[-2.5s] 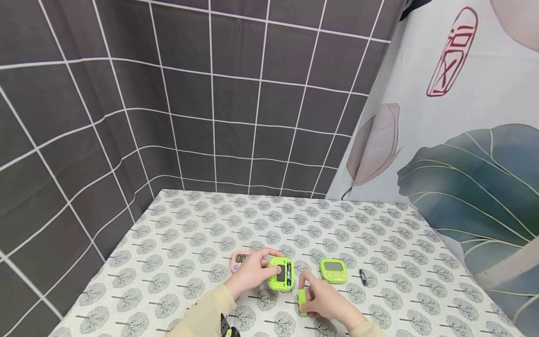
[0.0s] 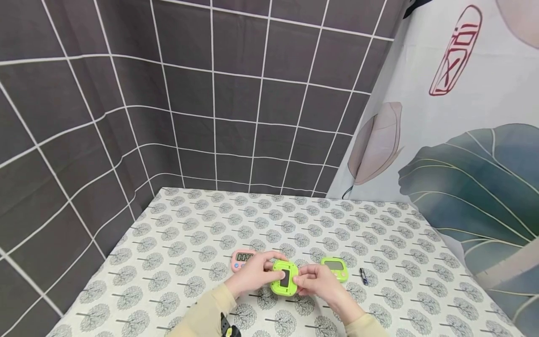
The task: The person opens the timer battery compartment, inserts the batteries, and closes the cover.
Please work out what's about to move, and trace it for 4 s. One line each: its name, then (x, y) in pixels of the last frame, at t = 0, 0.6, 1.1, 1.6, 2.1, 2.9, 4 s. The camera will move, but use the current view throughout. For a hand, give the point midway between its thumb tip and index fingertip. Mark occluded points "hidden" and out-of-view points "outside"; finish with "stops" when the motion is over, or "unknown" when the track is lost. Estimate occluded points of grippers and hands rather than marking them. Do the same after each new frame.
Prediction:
green digital timer: (284, 278) (286, 278) (288, 278) (289, 278) (290, 277) (291, 276) (292, 271)

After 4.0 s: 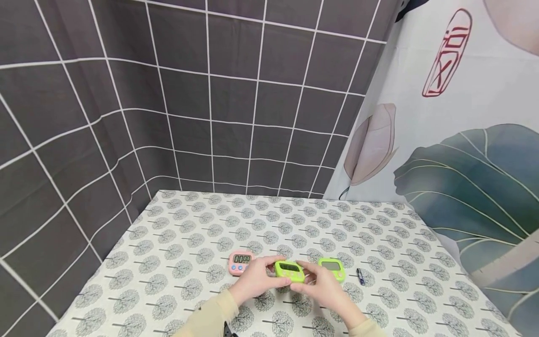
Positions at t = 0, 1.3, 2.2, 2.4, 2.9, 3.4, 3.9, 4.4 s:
left hand: (292, 270) (291, 271) (287, 273) (287, 275) (285, 275) (293, 267) (304, 268) (314, 269)
right hand: (297, 276) (302, 276) (300, 273) (298, 274) (299, 272) (303, 268) (322, 267) (338, 267)

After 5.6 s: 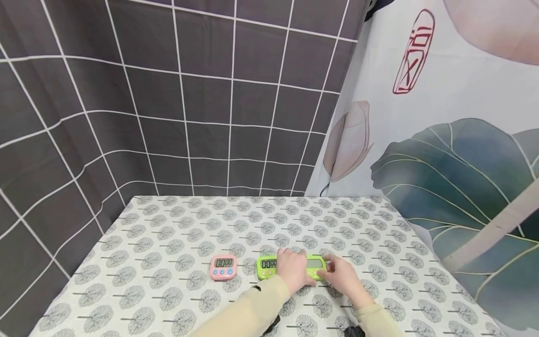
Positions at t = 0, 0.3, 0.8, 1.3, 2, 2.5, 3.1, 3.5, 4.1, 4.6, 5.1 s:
green digital timer: (315, 267) (314, 267) (313, 266) (308, 261) (302, 259) (300, 260) (301, 260) (298, 265) stops
left hand: (314, 270) (313, 272) (313, 270) (311, 262) (305, 260) stops
right hand: (325, 266) (324, 268) (324, 266) (322, 257) (316, 257) (313, 257) (309, 262) (304, 269) (301, 267) (303, 262) (307, 261)

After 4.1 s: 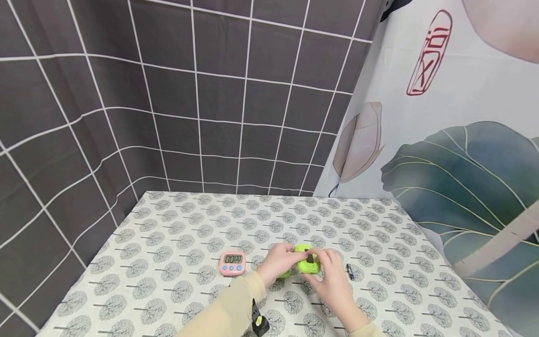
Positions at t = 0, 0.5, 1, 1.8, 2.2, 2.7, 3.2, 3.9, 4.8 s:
green battery cover: hidden hidden hidden (315, 267) (315, 267) (315, 266) (316, 266) (320, 283) (320, 299)
right hand: (309, 266) (311, 261) (315, 260) (315, 268) (315, 267) (315, 266) (320, 260) (321, 277) (322, 293)

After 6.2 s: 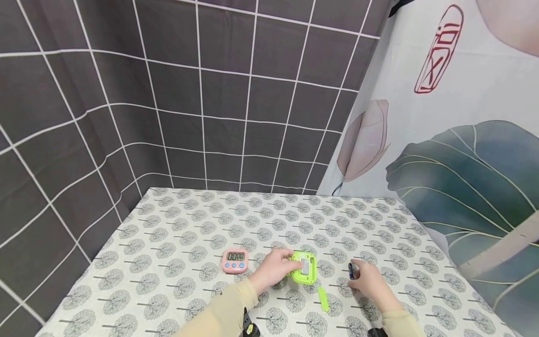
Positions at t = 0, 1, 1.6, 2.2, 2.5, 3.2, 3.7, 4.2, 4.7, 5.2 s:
small dark battery: (351, 271) (345, 272) (332, 266) (322, 268) (314, 273) (310, 275) (312, 273) (313, 277) (315, 275) (311, 272)
right hand: (356, 274) (347, 273) (334, 267) (324, 270) (316, 275) (312, 278) (313, 272) (313, 278) (314, 277) (315, 274)

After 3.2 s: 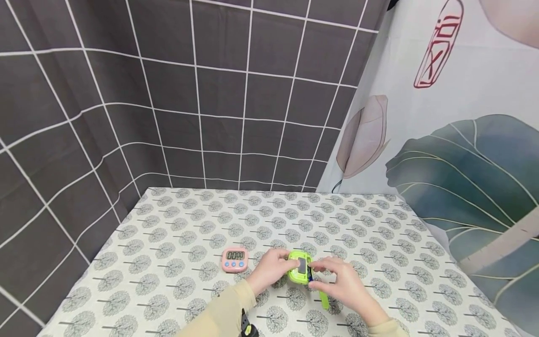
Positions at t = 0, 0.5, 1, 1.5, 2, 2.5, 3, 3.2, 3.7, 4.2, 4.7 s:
green battery cover: (324, 301) (324, 301) (324, 301) (324, 301) (324, 301) (324, 301) (323, 294) (324, 294) (325, 290) (319, 280) (316, 278)
right hand: (312, 276) (313, 270) (313, 276) (314, 275) (315, 272) (324, 288) (326, 300) (325, 300) (324, 293) (320, 275) (317, 273)

